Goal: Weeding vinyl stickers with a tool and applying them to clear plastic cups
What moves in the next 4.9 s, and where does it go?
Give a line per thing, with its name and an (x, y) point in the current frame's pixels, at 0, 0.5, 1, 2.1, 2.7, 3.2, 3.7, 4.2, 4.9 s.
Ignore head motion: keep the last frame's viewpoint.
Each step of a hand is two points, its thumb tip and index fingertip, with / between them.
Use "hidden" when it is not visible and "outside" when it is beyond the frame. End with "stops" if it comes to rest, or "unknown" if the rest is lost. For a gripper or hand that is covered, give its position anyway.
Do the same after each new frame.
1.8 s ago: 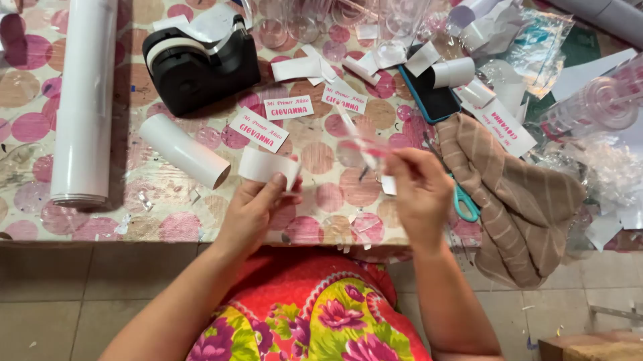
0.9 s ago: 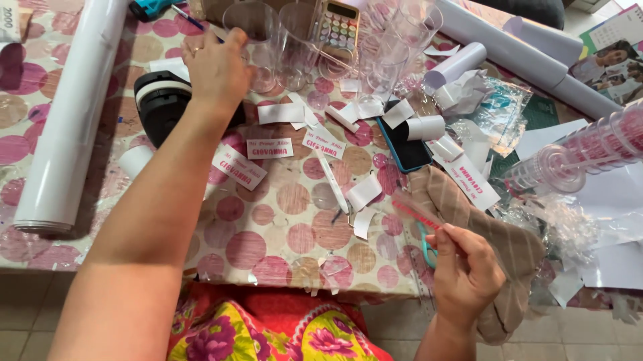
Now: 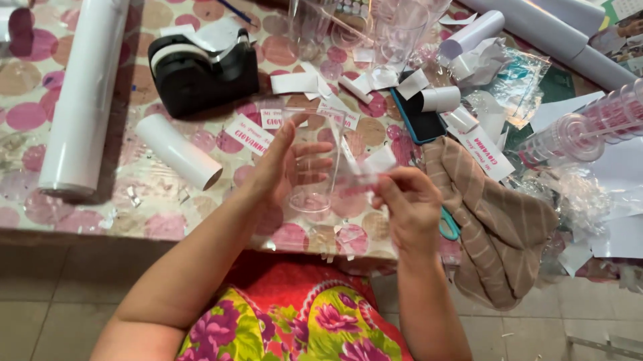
clear plastic cup: (312, 160) (309, 168) (310, 167) (318, 168) (347, 193) (339, 199) (341, 210) (339, 216) (335, 207)
pink lettering decal on clear transfer tape: (357, 182) (318, 179) (314, 177) (321, 179) hidden hidden hidden (349, 219) hidden
left hand: (287, 124)/(307, 116) (269, 119)/(309, 117) (267, 120)/(310, 116) (269, 127)/(319, 121) (336, 185)/(327, 126) (339, 181)/(338, 149) (342, 195)/(332, 147) (318, 184)/(342, 162) (331, 188)/(323, 142)
right hand: (380, 179)/(385, 180) (342, 174)/(347, 171) (340, 174)/(345, 172) (337, 193)/(337, 162) (362, 158)/(412, 106) (387, 160)/(417, 112) (385, 173)/(424, 117) (418, 154)/(432, 110) (379, 153)/(430, 109)

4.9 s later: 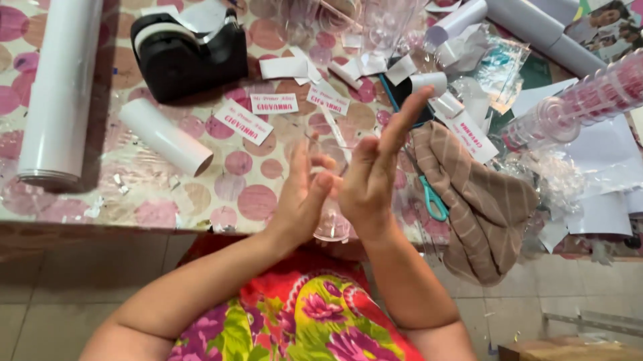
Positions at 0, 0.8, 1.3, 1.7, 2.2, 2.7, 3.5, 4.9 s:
left hand: (326, 175)/(315, 133) (317, 163)/(322, 122) (312, 158)/(324, 132) (308, 154)/(317, 142) (321, 162)/(308, 140) (327, 162)/(313, 142) (313, 153)/(323, 145) (299, 152)/(331, 156)
right hand: (373, 138)/(419, 94) (367, 169)/(403, 113) (389, 154)/(401, 110) (382, 143)/(400, 123) (351, 178)/(345, 170) (355, 182)/(350, 179) (354, 188)/(352, 186) (354, 206)/(353, 205)

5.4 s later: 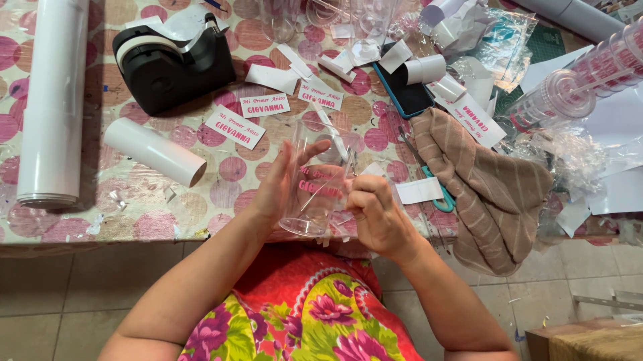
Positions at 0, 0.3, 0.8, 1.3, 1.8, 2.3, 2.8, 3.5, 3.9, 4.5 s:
clear plastic cup: (318, 180) (314, 183) (305, 185) (300, 184) (294, 181) (278, 161) (289, 180) (338, 178) stops
pink lettering decal on clear transfer tape: (321, 183) (317, 186) (303, 189) (295, 189) (286, 185) (271, 167) (285, 179) (336, 181) (340, 189) (345, 185)
left hand: (281, 143)/(327, 146) (280, 144)/(330, 146) (270, 145)/(334, 143) (264, 144)/(330, 141) (259, 140)/(325, 135) (241, 129)/(309, 120) (264, 137)/(323, 126) (299, 145)/(340, 136) (304, 149)/(335, 139) (312, 144)/(335, 135)
right hand: (349, 202)/(348, 203) (347, 206)/(345, 206) (345, 216)/(343, 217) (343, 217)/(342, 218) (344, 216)/(343, 218) (378, 227)/(378, 228) (629, 250)/(637, 269) (406, 221)/(425, 232) (365, 217)/(387, 234) (375, 231)/(389, 244)

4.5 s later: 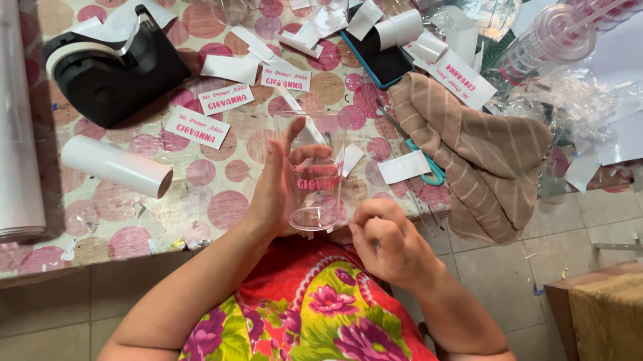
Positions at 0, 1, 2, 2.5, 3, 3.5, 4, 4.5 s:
clear plastic cup: (312, 172) (304, 166) (519, 155) hidden hidden hidden hidden hidden
pink lettering decal on clear transfer tape: (318, 178) (309, 170) (535, 169) hidden hidden hidden hidden hidden
white label with pink lettering: (197, 127) (197, 127) (197, 127) (197, 127) (197, 127) (212, 131) (152, 145) (140, 137)
left hand: (270, 140)/(303, 123) (260, 138)/(295, 116) (334, 233)/(342, 141) (206, 194)/(221, 184) (175, 197)/(167, 163) (205, 126)/(181, 110) (137, 125)/(135, 111) (234, 116)/(210, 97)
right hand: (353, 225)/(367, 237) (366, 256)/(388, 261) outside unknown

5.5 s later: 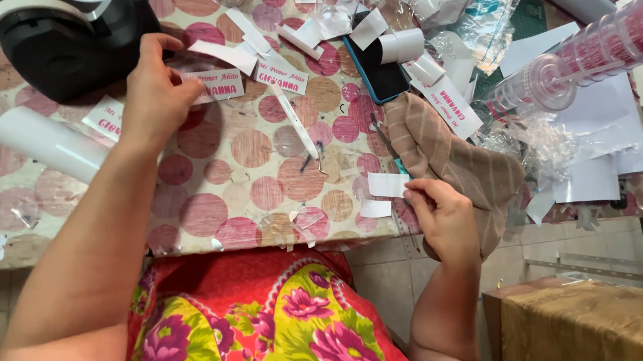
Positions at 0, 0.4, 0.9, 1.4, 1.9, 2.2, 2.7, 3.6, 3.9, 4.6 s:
white backing paper piece: (388, 185) (384, 181) (389, 186) (382, 172) stops
white label with pink lettering: (214, 85) (224, 106) (210, 143) (215, 163) (220, 193) (219, 201) (213, 201) (203, 204) (202, 202) (200, 197)
clear plastic ruler: (402, 216) (393, 202) (402, 204) (494, 233) (370, 148) (329, 181) (253, 177) (252, 189) (251, 185) (242, 213)
left hand: (194, 86)/(181, 52) (212, 110)/(186, 75) (198, 149)/(181, 114) (196, 181)/(208, 157) (208, 223)/(220, 211) (223, 220)/(227, 217) (212, 231)/(218, 224) (203, 234)/(209, 231) (203, 232)/(210, 232) (193, 233)/(202, 232)
right hand: (412, 192)/(409, 187) (391, 206)/(400, 188) (404, 203)/(418, 178) (486, 230)/(489, 214) (386, 199)/(382, 183) (345, 195)/(343, 172) (256, 190)/(245, 164) (253, 194)/(242, 176) (247, 204)/(236, 188) (239, 224)/(226, 206)

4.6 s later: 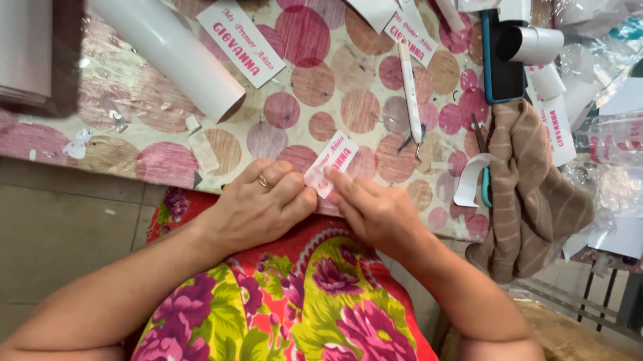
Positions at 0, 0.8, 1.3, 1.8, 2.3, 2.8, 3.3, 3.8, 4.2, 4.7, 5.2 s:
white label with pink lettering: (332, 163) (346, 162) (336, 181) (350, 162) (350, 163) (350, 155) (343, 152) (324, 128) (319, 125) (337, 127) (346, 139)
white weeding hook tool: (410, 93) (410, 93) (430, 99) (496, 213) (430, 217) (423, 207) (428, 202) (424, 206) (426, 204) (430, 211) (415, 212)
clear plastic ruler: (347, 186) (447, 110) (467, 170) stops
left hand: (312, 199)/(312, 197) (330, 184)/(335, 170) (362, 154)/(368, 156) (348, 168)/(341, 164) (343, 178)/(342, 168) (347, 176)/(349, 175) (346, 170)/(346, 164) (351, 172)/(346, 164) (355, 174)/(350, 160) (356, 168)/(349, 166) (337, 169)/(332, 163)
right hand: (337, 195)/(330, 172) (451, 114)/(465, 86) (429, 131)/(429, 116) (450, 187)/(459, 184) (389, 189)/(401, 188) (387, 182)/(396, 180) (392, 181)/(399, 179) (389, 182)/(397, 180) (390, 182)/(398, 180) (394, 188)/(403, 183) (376, 192)/(388, 189)

